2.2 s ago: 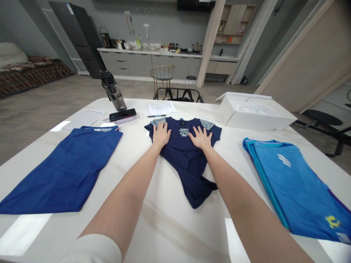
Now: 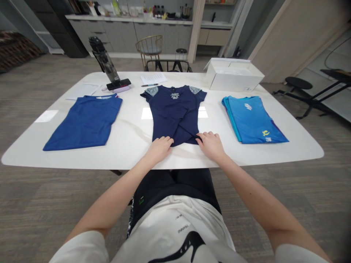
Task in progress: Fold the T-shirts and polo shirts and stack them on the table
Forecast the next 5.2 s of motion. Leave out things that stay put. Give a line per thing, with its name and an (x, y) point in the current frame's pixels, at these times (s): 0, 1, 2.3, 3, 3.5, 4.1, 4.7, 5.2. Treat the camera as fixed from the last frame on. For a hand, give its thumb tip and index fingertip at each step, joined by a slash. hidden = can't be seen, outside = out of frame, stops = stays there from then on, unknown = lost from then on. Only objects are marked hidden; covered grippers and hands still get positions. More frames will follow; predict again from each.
navy T-shirt with patterned shoulders: (175, 113) (175, 120) (177, 124) (178, 128) (178, 128) (178, 128) (181, 122) (183, 119)
left hand: (169, 147)/(172, 145) (162, 152)/(161, 151) (164, 151)/(160, 153) (174, 114)/(171, 107) (172, 113)/(169, 107) (169, 100)/(165, 97) (186, 87)/(187, 86) (187, 87)/(190, 87)
right hand: (198, 139)/(197, 136) (197, 147)/(198, 148) (198, 151)/(201, 151) (184, 112)/(185, 107) (186, 113)/(189, 107) (191, 97)/(193, 95) (205, 94)/(208, 95) (202, 89)/(206, 93)

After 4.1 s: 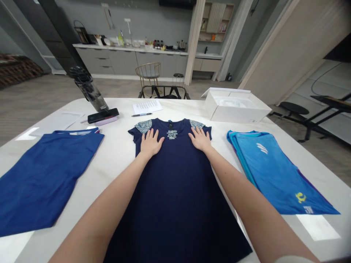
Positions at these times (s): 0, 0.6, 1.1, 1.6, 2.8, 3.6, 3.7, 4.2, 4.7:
navy T-shirt with patterned shoulders: (173, 179) (177, 168) (179, 166) (161, 171) (161, 178) (162, 185) (161, 186) (161, 191) (153, 203)
left hand: (163, 137)/(157, 131) (183, 119)/(184, 118) (184, 118)/(187, 118) (162, 110)/(164, 113) (159, 137)/(163, 134) (180, 185)/(185, 180) (184, 190)/(188, 185) (191, 201)/(194, 198) (157, 211)/(164, 211)
right hand: (189, 133)/(192, 128) (205, 127)/(209, 127) (202, 124)/(206, 128) (160, 116)/(162, 118) (170, 129)/(171, 125) (190, 203)/(192, 194) (193, 212)/(196, 204) (205, 228)/(211, 234) outside

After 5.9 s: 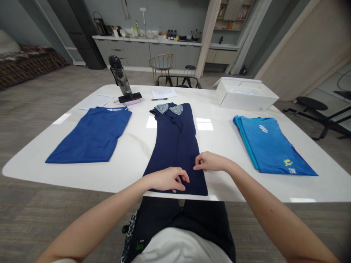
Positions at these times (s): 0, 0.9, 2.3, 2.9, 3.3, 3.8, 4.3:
left hand: (185, 187)/(188, 184) (172, 107)/(171, 108) (180, 95)/(179, 94) (185, 117)/(183, 117) (188, 115)/(188, 116) (178, 133)/(176, 132) (173, 148)/(169, 145)
right hand: (194, 169)/(199, 170) (185, 105)/(187, 104) (179, 99)/(177, 98) (186, 110)/(189, 112) (191, 110)/(192, 110) (182, 125)/(179, 125) (176, 139)/(173, 138)

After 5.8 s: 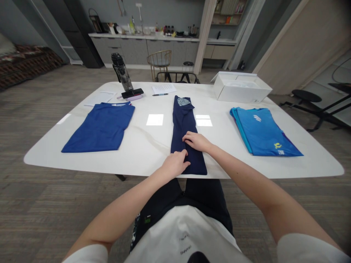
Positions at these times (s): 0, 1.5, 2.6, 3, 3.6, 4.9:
navy T-shirt with patterned shoulders: (186, 134) (185, 135) (185, 120) (185, 119) (185, 115) (184, 109)
left hand: (188, 161)/(187, 157) (168, 165)/(178, 171) (181, 114)/(180, 116) (183, 112)/(182, 112) (181, 104)/(180, 102) (179, 120)/(176, 113)
right hand: (186, 141)/(182, 142) (189, 162)/(186, 164) (196, 116)/(198, 122) (192, 117)/(193, 119) (193, 105)/(193, 107) (191, 119)/(195, 117)

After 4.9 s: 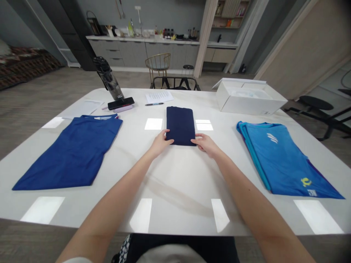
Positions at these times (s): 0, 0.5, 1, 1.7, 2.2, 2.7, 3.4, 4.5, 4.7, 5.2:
navy T-shirt with patterned shoulders: (180, 126) (181, 128) (181, 132) (182, 136) (182, 135) (182, 135) (182, 135) (184, 140) (183, 142) (186, 163)
left hand: (174, 140)/(171, 131) (172, 138)/(169, 134) (169, 141)/(171, 132) (169, 146)/(173, 137) (183, 146)/(179, 135) (182, 132)/(180, 124) (180, 119)/(177, 113) (175, 164)/(179, 156) (171, 165)/(176, 165) (178, 161)/(178, 160)
right hand: (190, 140)/(194, 135) (189, 142)/(198, 143) (194, 142)/(195, 143) (197, 146)/(199, 141) (188, 146)/(191, 137) (184, 131)/(187, 124) (181, 117)/(183, 114) (197, 164)/(191, 157) (201, 165)/(195, 165) (196, 163)/(194, 161)

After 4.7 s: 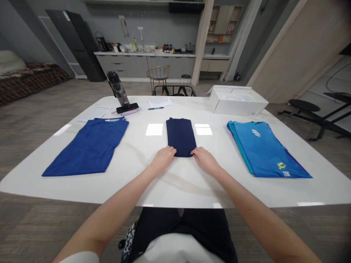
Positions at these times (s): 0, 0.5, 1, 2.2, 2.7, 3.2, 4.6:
navy T-shirt with patterned shoulders: (180, 137) (183, 153) (183, 154) (254, 155) (290, 167) (268, 150) (271, 148)
left hand: (171, 155)/(175, 155) (176, 151)/(176, 150) (177, 136)/(172, 133) (252, 126)/(252, 123) (274, 140)/(271, 137) (250, 126)/(246, 120) (257, 167)/(257, 161)
right hand: (195, 155)/(190, 155) (191, 153)/(189, 152) (184, 135)/(189, 135) (279, 133)/(273, 133) (302, 140)/(298, 144) (271, 125)/(270, 125) (267, 163)/(263, 156)

